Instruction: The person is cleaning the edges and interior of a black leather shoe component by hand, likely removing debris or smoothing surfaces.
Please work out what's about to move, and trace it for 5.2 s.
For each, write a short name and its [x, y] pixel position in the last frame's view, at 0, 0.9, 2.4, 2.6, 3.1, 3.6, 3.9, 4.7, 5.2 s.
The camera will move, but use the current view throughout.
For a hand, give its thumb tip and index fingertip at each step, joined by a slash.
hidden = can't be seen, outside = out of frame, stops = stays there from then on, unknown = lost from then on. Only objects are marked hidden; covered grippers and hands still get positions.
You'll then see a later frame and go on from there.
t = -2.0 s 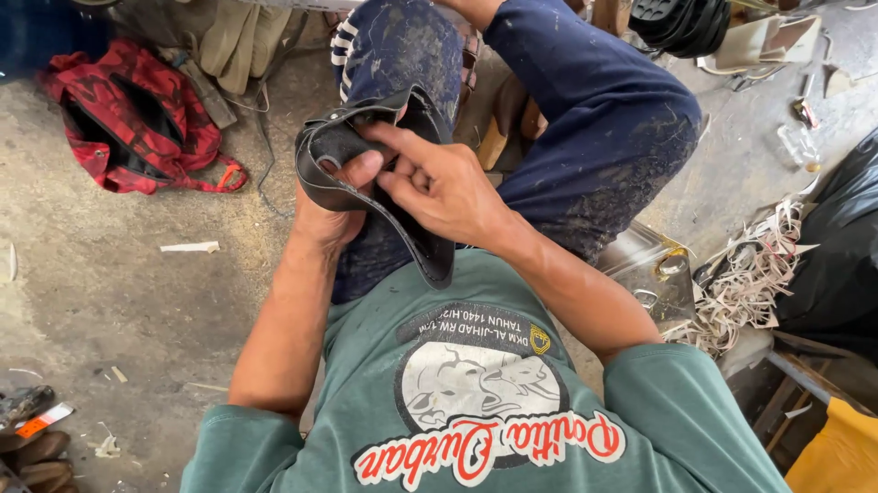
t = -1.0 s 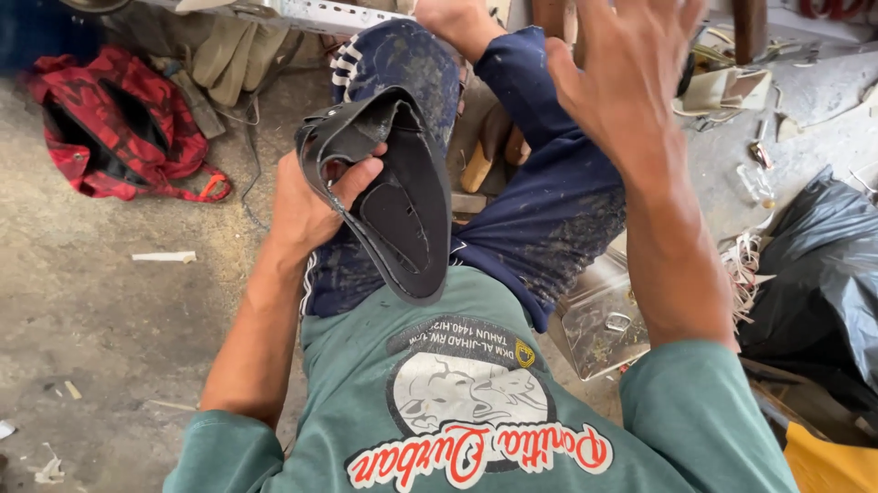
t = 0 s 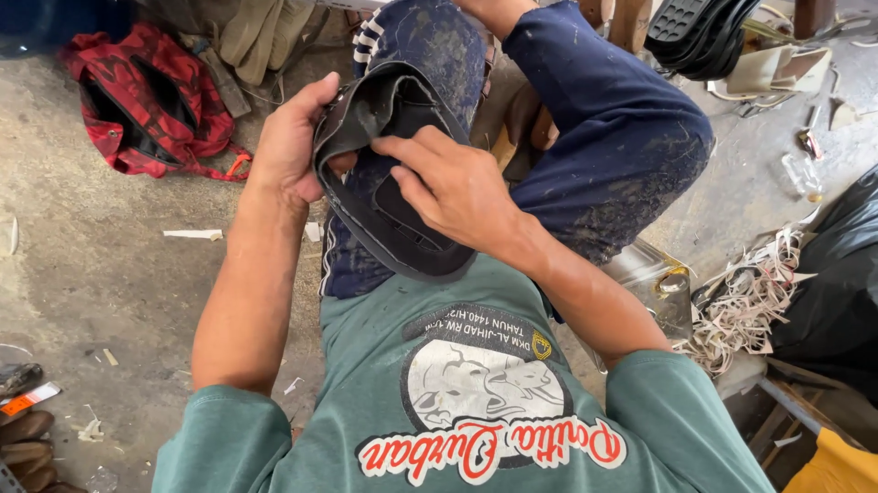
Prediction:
black leather shoe upper: [388, 175] [388, 172] [415, 165] [411, 167] [413, 157] [403, 159] [401, 160] [402, 164] [398, 134]
left hand: [338, 78]/[346, 107] [344, 84]/[343, 103] [357, 78]/[374, 87] [360, 79]/[379, 83] [364, 79]/[376, 80] [352, 79]/[373, 79] [353, 79]/[367, 96] [352, 83]/[361, 97] [280, 110]/[340, 99]
right hand: [399, 169]/[377, 138] [403, 157]/[381, 120] outside [461, 160]/[437, 127] [375, 206]/[351, 153] [404, 181]/[388, 155] [398, 183]/[373, 151] [408, 173]/[379, 129] [456, 141]/[538, 63]

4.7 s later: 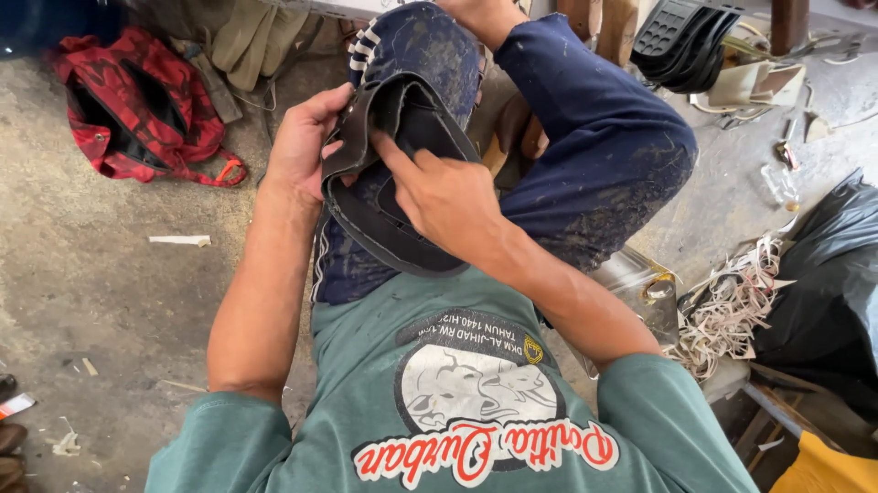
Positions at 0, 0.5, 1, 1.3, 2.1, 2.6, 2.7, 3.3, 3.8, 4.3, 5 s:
black leather shoe upper: [398, 170] [396, 139] [395, 120] [397, 133] [405, 137] [405, 140] [395, 138] [389, 133] [367, 161] [346, 140] [335, 128]
left hand: [349, 89]/[358, 103] [279, 113]/[339, 103] [388, 239]/[388, 196] [391, 235]/[394, 204] [408, 245]/[411, 237] [398, 233]/[408, 220] [387, 231]/[395, 222] [401, 233]/[417, 226] [371, 166]/[395, 168] [360, 114]/[366, 137] [381, 105]/[358, 111]
right hand: [404, 178]/[376, 134] [454, 147]/[534, 72] [405, 257]/[406, 186] [411, 243]/[403, 225] [404, 234]/[400, 185] [427, 206]/[442, 128] [413, 250]/[444, 165] [440, 222]/[457, 146] [453, 198]/[499, 102] [437, 148]/[503, 68] [405, 147]/[398, 107]

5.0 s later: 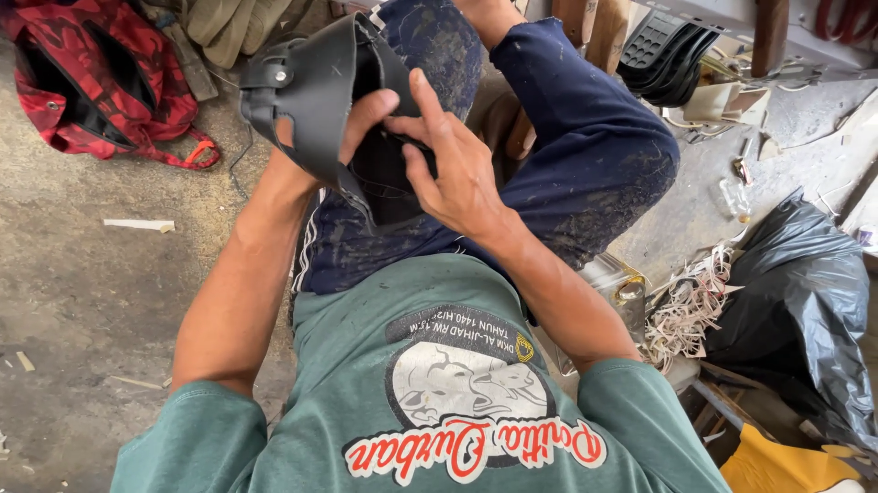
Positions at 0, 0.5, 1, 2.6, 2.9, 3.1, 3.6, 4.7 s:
black leather shoe upper: [343, 116] [362, 113] [369, 110] [365, 112] [353, 108] [357, 125] [364, 148] [328, 131]
left hand: [392, 95]/[367, 100] [395, 94]/[402, 111] [402, 89]/[340, 106] [398, 93]/[401, 87] [393, 86]/[391, 106] [407, 104]/[417, 113] [421, 137]/[435, 140] [401, 102]/[388, 100]

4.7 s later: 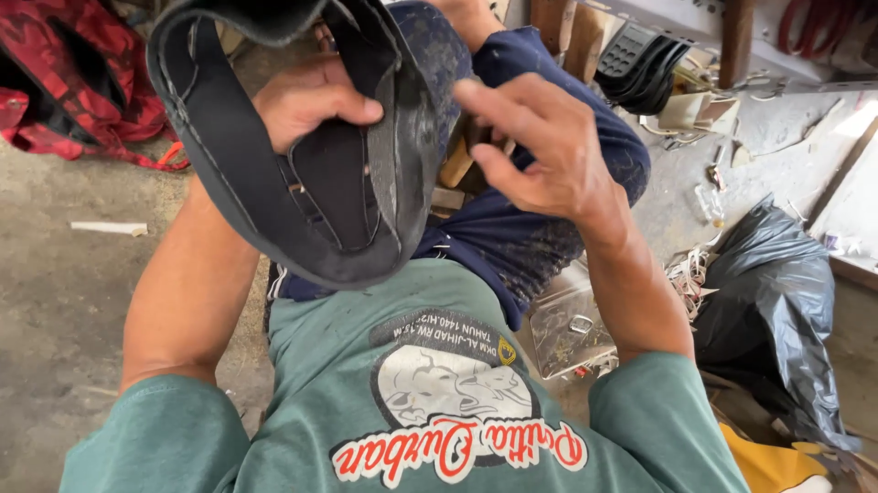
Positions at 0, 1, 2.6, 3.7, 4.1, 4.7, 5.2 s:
black leather shoe upper: [302, 137] [296, 105] [332, 104] [329, 105] [328, 103] [333, 98] [334, 146]
left hand: [376, 109]/[364, 107] [353, 72]/[333, 72] [365, 74]/[306, 86] [371, 75]/[356, 11] [369, 70]/[377, 31] [339, 55]/[335, 68] [383, 130]/[390, 110]
right hand: [472, 150]/[456, 104] outside outside [418, 182]/[390, 140] [434, 202]/[411, 153] [461, 175]/[517, 97] [440, 119]/[545, 47]

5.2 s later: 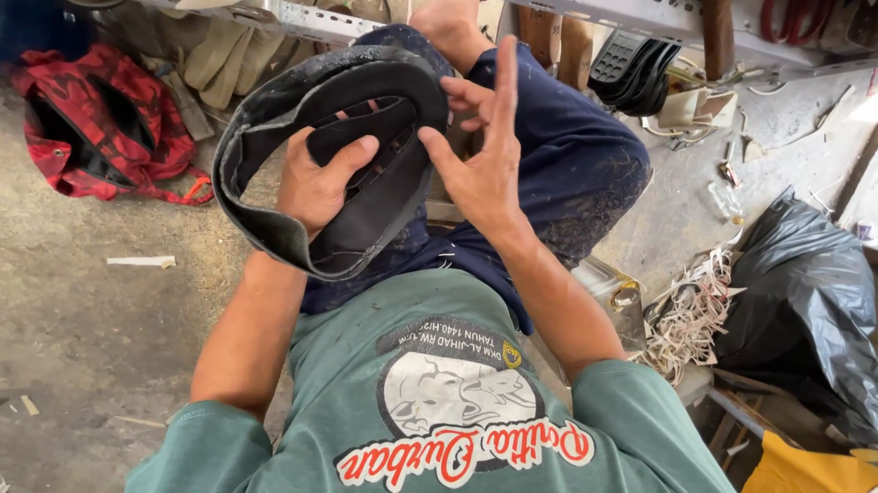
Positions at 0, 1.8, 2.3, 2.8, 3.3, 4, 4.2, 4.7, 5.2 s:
black leather shoe upper: [329, 157] [326, 122] [321, 112] [314, 116] [299, 107] [304, 119] [303, 127] [294, 137] [277, 152]
left hand: [373, 140]/[380, 122] [377, 113]/[363, 95] [377, 106]/[368, 79] [363, 110]/[355, 91] [359, 109]/[358, 85] [353, 111]/[350, 99] [357, 110]/[348, 96] [340, 110]/[333, 95] [321, 129]/[311, 92]

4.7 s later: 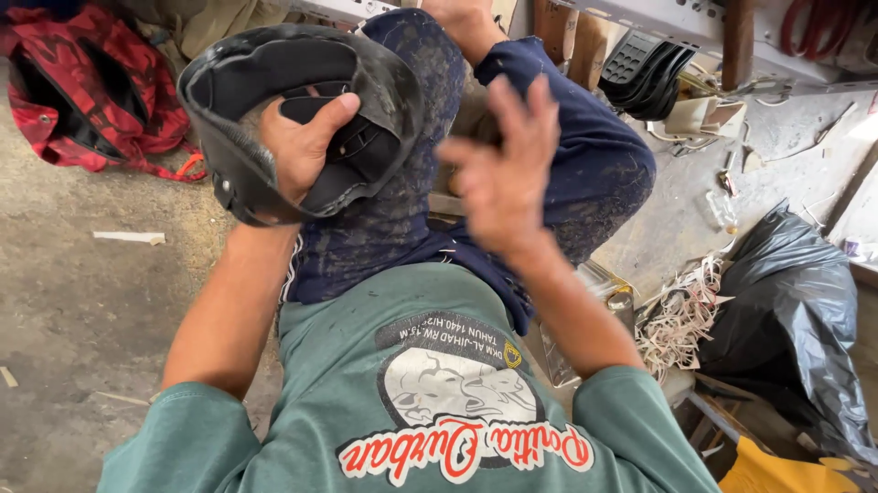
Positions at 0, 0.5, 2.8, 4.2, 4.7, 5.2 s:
black leather shoe upper: [299, 123] [282, 140] [292, 142] [331, 179] [296, 137] [314, 129]
left hand: [349, 98]/[342, 81] [330, 119]/[321, 78] [370, 152]/[345, 81] [403, 187]/[391, 125] [352, 147]/[340, 92] [331, 132]/[315, 88]

